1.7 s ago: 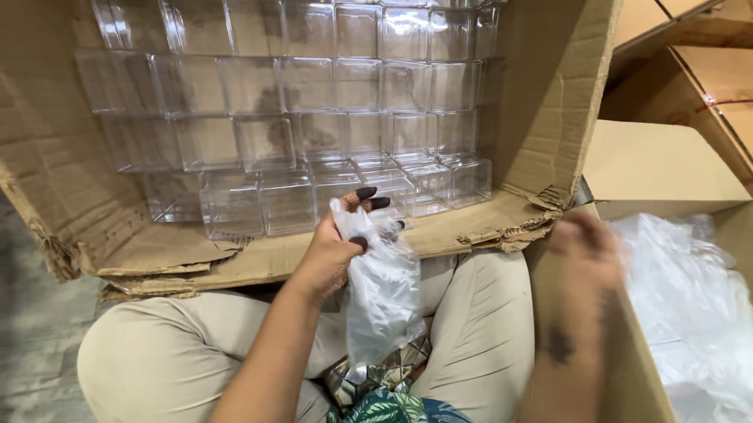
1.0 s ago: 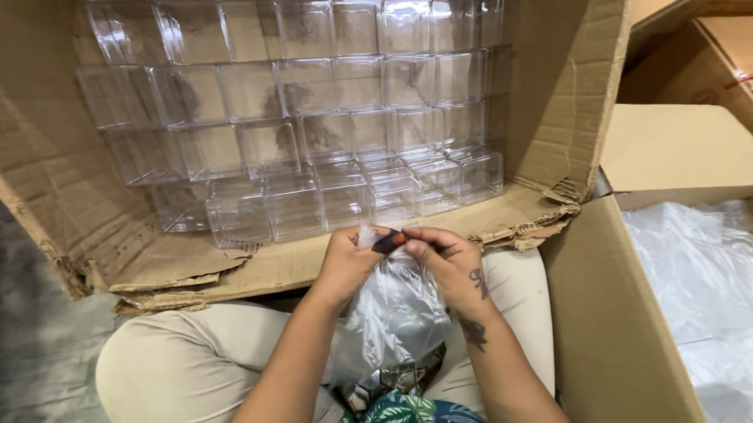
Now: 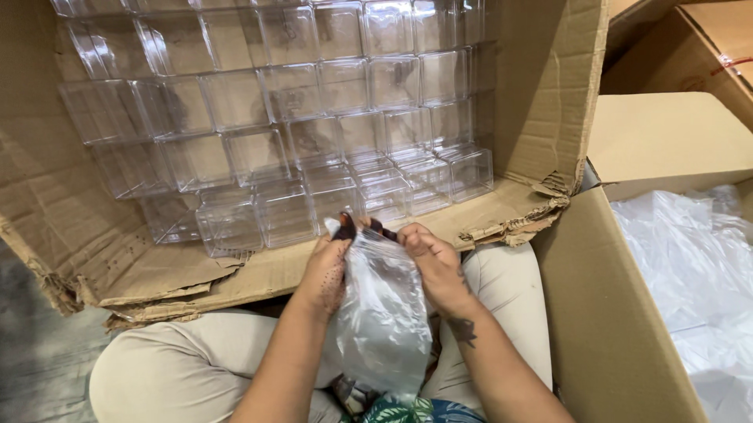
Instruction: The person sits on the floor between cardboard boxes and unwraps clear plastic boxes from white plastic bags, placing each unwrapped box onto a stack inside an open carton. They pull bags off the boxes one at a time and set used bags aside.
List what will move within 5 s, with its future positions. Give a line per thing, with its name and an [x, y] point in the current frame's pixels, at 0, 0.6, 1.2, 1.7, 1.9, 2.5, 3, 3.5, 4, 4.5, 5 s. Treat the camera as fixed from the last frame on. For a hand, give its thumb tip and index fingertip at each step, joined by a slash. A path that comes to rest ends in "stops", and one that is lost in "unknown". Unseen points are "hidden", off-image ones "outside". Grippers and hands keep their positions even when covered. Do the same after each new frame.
bunch of white plastic bags: [384, 311] [373, 310] [374, 311] [369, 280] [375, 313] [352, 330] [375, 286] [375, 283] [378, 298] [378, 299] [380, 292]
translucent plastic bag: hidden hidden [394, 263] [379, 238] [396, 270] [420, 311] hidden hidden hidden hidden hidden
left hand: [358, 237]/[365, 231] [370, 242]/[375, 240] [353, 230]/[358, 223] [350, 199]/[354, 194] [349, 233]/[355, 217] [355, 246]/[354, 232] [343, 244]/[324, 195] [345, 242]/[308, 192] [350, 222]/[354, 222] [370, 237]/[348, 237] [347, 225]/[356, 225]
right hand: [414, 236]/[400, 252] [406, 245]/[397, 244] [424, 228]/[433, 233] [413, 200]/[396, 177] [434, 222]/[413, 208] [480, 239]/[469, 243] [653, 229]/[663, 221] [368, 234]/[379, 223] [376, 222]/[371, 223] [387, 220]/[385, 214] [383, 222]/[379, 228]

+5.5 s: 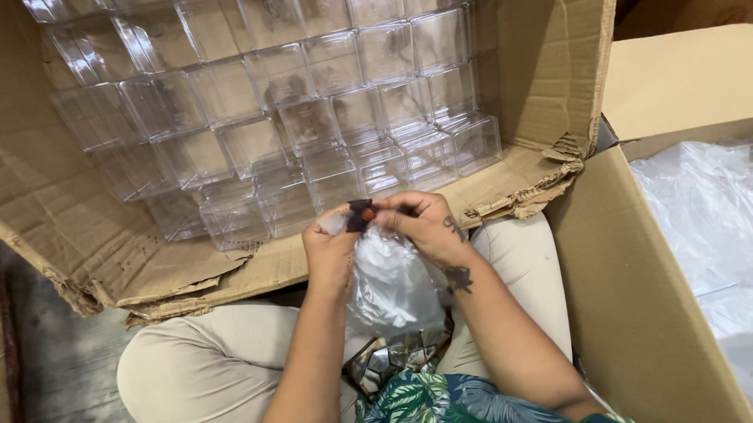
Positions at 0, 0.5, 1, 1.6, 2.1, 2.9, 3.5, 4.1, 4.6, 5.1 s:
bunch of white plastic bags: [388, 280] [386, 272] [342, 251] [352, 251] [355, 273] [352, 289] [364, 295] [355, 306] [358, 294] [379, 267]
translucent plastic bag: hidden hidden [357, 209] [348, 209] [352, 229] [379, 235] [407, 244] [338, 207] [389, 191] hidden
left hand: [367, 218]/[363, 202] [334, 225]/[343, 209] [307, 172]/[294, 169] [323, 168]/[319, 168] [329, 199]/[298, 200] [350, 206]/[346, 173] [350, 214]/[351, 199] [357, 200]/[354, 179] [362, 201]/[361, 182] [354, 214]/[340, 164]
right hand: [387, 214]/[381, 207] [405, 189]/[387, 205] [361, 152]/[361, 132] [359, 177]/[333, 157] [376, 198]/[369, 185] [398, 194]/[379, 159] [396, 186]/[384, 176] [417, 201]/[402, 193] [489, 178]/[477, 179] outside

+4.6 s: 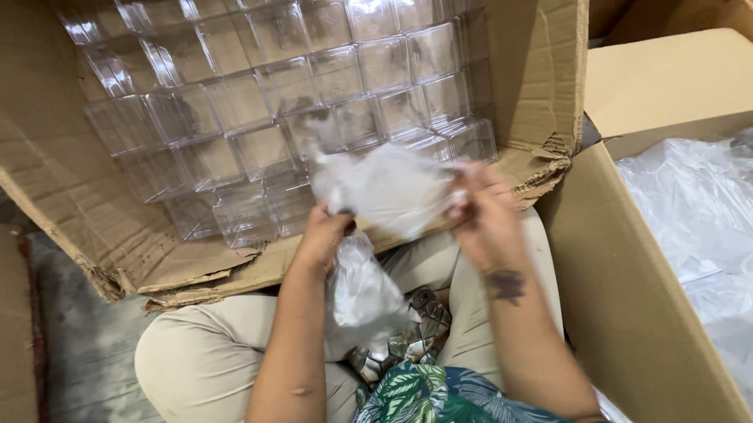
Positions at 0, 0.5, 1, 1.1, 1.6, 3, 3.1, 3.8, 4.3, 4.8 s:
bunch of white plastic bags: [359, 288] [378, 261] [374, 273] [377, 266] [381, 266] [388, 255] [404, 257] [420, 291] [392, 253] [382, 232]
translucent plastic bag: hidden hidden hidden hidden hidden [385, 186] [418, 182] [562, 222] hidden hidden
left hand: [362, 200]/[362, 183] [355, 211]/[342, 166] [360, 201]/[356, 191] [362, 199]/[364, 192] [355, 210]/[352, 193] [359, 160]/[383, 158] [356, 164]/[366, 138] [403, 225]/[405, 201] [349, 223]/[337, 169] [347, 209]/[336, 180]
right hand: [478, 174]/[467, 175] outside [374, 200]/[371, 196] [380, 196]/[375, 200] [385, 194]/[379, 195] [412, 164]/[389, 130] [415, 169]/[410, 129] [589, 169]/[590, 150] [589, 168]/[613, 159] [377, 187]/[382, 169]

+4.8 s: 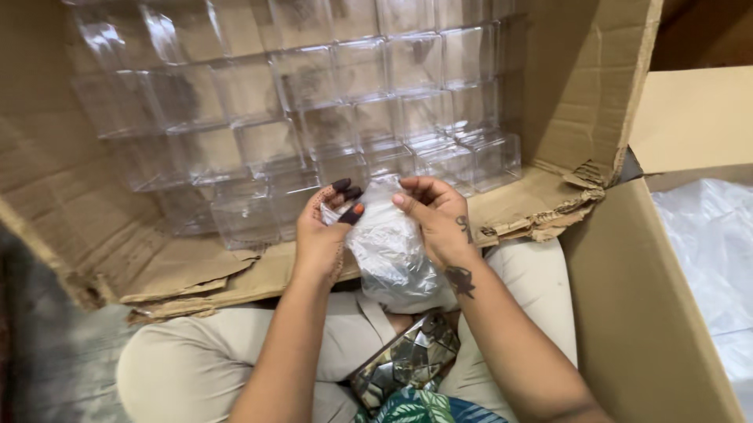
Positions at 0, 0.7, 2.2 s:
bunch of white plastic bags: [392, 247] [387, 265] [391, 268]
left hand: [357, 218]/[347, 185] [358, 226]/[347, 220] [364, 224]/[368, 224]
right hand: [393, 199]/[398, 179] [386, 198]/[381, 193] [383, 196]/[378, 210]

